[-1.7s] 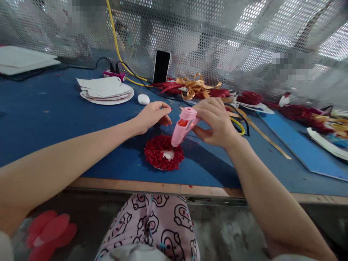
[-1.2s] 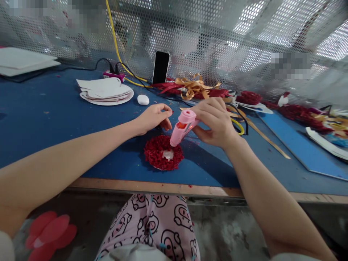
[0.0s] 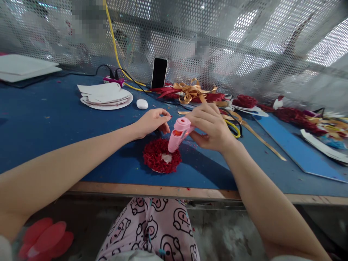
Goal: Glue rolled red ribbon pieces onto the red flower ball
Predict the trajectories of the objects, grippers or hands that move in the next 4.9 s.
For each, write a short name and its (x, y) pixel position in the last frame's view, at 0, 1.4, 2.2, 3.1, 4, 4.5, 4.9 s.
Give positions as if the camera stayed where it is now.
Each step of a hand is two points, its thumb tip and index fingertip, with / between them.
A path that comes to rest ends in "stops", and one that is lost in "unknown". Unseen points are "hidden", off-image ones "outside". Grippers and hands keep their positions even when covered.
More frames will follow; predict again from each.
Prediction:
pink hot glue gun: (180, 133) hidden (194, 120) stops
small rolled red ribbon piece: (170, 117) (177, 122) (173, 144) (170, 150) hidden hidden hidden
left hand: (170, 119)/(169, 120) (179, 124)/(176, 124) (167, 153)/(172, 140) (167, 154)/(173, 143) (162, 143)/(178, 142) (163, 141)/(174, 142) (163, 141)/(173, 142)
right hand: (187, 130)/(180, 125) (178, 120)/(176, 121) (177, 147)/(177, 148) (175, 149)/(173, 153) (171, 148)/(171, 153) (178, 148)/(169, 154) (177, 146)/(170, 151)

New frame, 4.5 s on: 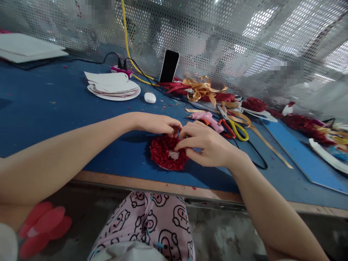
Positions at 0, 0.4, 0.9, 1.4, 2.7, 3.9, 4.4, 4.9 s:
left hand: (172, 137)/(182, 139) (171, 137)/(181, 140) (171, 137)/(181, 139) (171, 137)/(180, 139) (170, 137)/(181, 139) (171, 138)/(182, 139) (170, 142)/(181, 142) (173, 153)/(181, 146)

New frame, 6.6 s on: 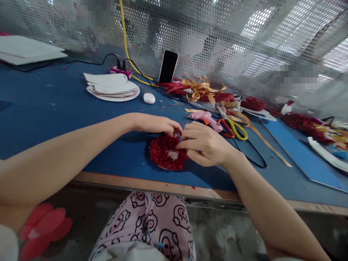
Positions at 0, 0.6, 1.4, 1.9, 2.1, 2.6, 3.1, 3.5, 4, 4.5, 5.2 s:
left hand: (172, 136)/(183, 140) (178, 124)/(178, 128) (183, 126)/(178, 128) (182, 128)/(178, 125) (181, 130)/(178, 126) (178, 128)/(180, 126) (174, 129)/(180, 126) (170, 128)/(179, 128) (172, 128)/(177, 131) (167, 128)/(171, 129) (175, 127)/(174, 131)
right hand: (186, 146)/(179, 151) (202, 116)/(193, 113) (192, 123)/(183, 121) (176, 93)/(170, 94) (175, 88)/(170, 87) (170, 75)/(175, 72) (166, 83)/(176, 75) (166, 84)/(175, 74) (165, 82)/(176, 74) (170, 71)/(179, 68) unknown

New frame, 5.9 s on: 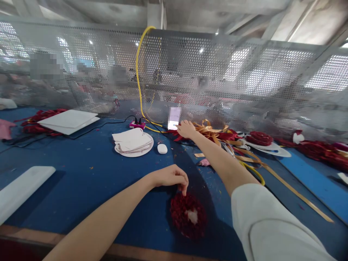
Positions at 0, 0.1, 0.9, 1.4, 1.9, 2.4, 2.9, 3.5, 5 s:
left hand: (186, 185)/(186, 190) (186, 187)/(187, 191) (188, 189)/(187, 191) (185, 187)/(186, 190) (183, 184)/(183, 190) (187, 192)/(187, 193) (189, 196)/(189, 194) (190, 196)/(188, 194) (191, 183)/(187, 189)
right hand: (177, 129)/(176, 127) (178, 128)/(176, 126) (180, 120)/(179, 113) (181, 121)/(179, 116) (180, 120)/(177, 117) (182, 118)/(180, 112) (181, 120)/(178, 115) (181, 119)/(178, 115) (184, 132)/(181, 131)

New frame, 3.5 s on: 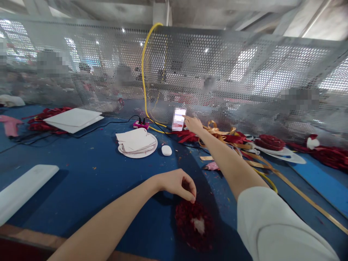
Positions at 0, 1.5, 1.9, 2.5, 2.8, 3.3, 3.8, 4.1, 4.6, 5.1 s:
red ribbon flower ball: (195, 224) (195, 224) (195, 224) (193, 223) (175, 210) (158, 192) stops
long red ribbon strip: hidden (182, 135) (185, 132) (280, 97) (261, 188) (215, 202) (205, 194) (200, 188) stops
left hand: (196, 204)/(194, 201) (197, 189)/(193, 196) (203, 195)/(195, 198) (196, 213)/(205, 206) (182, 202)/(191, 193) (219, 193)/(218, 177) (213, 189)/(207, 196) (213, 195)/(213, 198) (211, 195)/(207, 202) (210, 194)/(206, 196)
right hand: (186, 120)/(183, 116) (189, 134)/(186, 133) (190, 127)/(189, 128) outside (298, 159)/(284, 158) (231, 196)/(227, 190) (216, 199)/(205, 183) (214, 196)/(202, 191) (213, 191)/(204, 189) (213, 188)/(206, 187)

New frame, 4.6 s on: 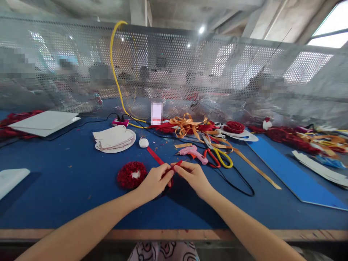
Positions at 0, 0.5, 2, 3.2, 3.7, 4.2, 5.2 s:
long red ribbon strip: (167, 168) (167, 170) (167, 175) (168, 177) (169, 179) (169, 176) (165, 175)
scissors with red and yellow handles: (215, 154) (215, 154) (215, 154) (215, 154) (212, 153) (231, 149) (187, 173)
left hand: (174, 171)/(172, 178) (174, 171)/(173, 174) (173, 169)/(171, 170) (173, 168)/(172, 171) (172, 169)/(171, 169) (169, 163)/(168, 163) (163, 161)/(161, 160)
right hand: (174, 167)/(171, 168) (175, 165)/(173, 167) (175, 169)/(174, 169) (178, 162)/(177, 164) (211, 155)/(217, 155) (222, 150)/(242, 148) (178, 183)/(181, 159)

